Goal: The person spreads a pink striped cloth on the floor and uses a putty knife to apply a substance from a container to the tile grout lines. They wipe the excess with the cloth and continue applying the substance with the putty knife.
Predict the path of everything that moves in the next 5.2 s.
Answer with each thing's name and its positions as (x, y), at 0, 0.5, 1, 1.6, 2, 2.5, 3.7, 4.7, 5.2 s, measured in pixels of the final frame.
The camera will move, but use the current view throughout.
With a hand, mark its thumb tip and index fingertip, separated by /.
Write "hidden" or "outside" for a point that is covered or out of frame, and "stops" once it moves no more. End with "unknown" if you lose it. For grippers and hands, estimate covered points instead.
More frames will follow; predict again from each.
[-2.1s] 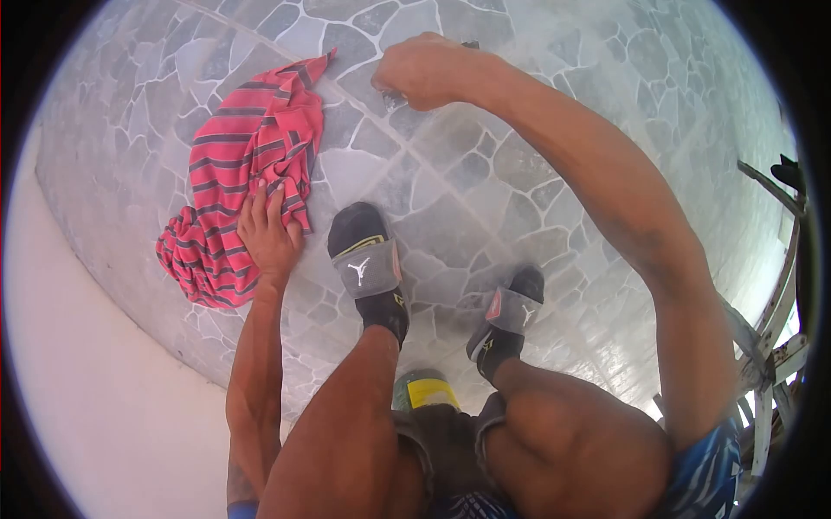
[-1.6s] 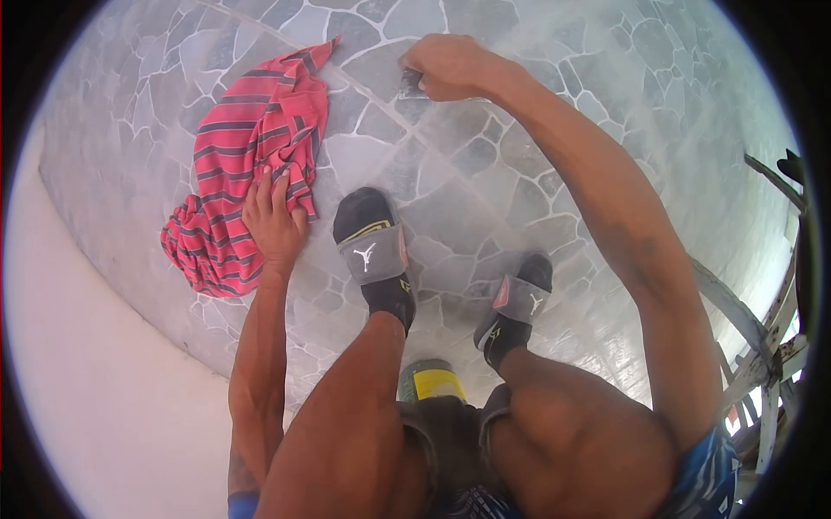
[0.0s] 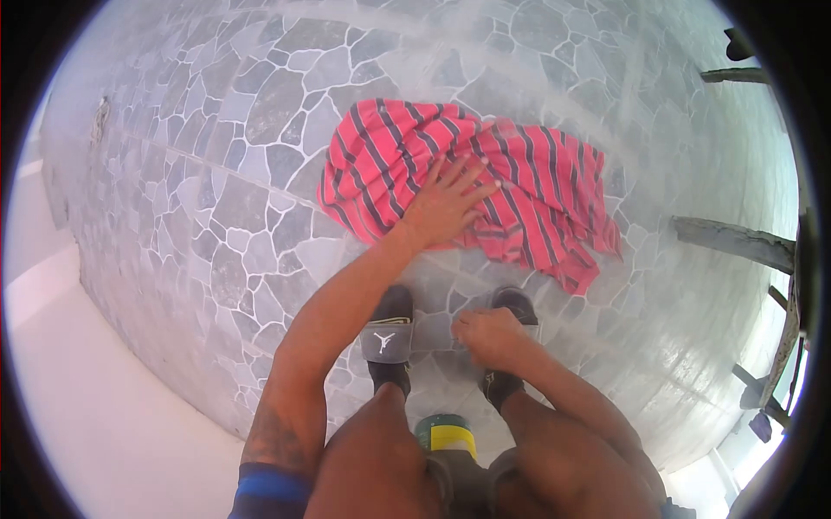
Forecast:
pink striped cloth: (467, 184) (208, 301) (328, 190) (356, 233) stops
dark putty knife: (461, 337) (495, 331) (484, 336) (570, 326) (676, 356) (633, 378) (613, 398) (622, 398) (622, 397)
left hand: (480, 215)/(499, 184) (225, 301)/(214, 299) (410, 189)/(382, 161) (355, 301)/(329, 281) unknown
right hand: (470, 338)/(463, 331) (502, 341)/(495, 331) (485, 332)/(479, 325) (596, 334)/(583, 321) (697, 371)/(687, 339) (634, 392)/(628, 355) (614, 412)/(610, 367) (625, 408)/(620, 371) (628, 406)/(622, 367)

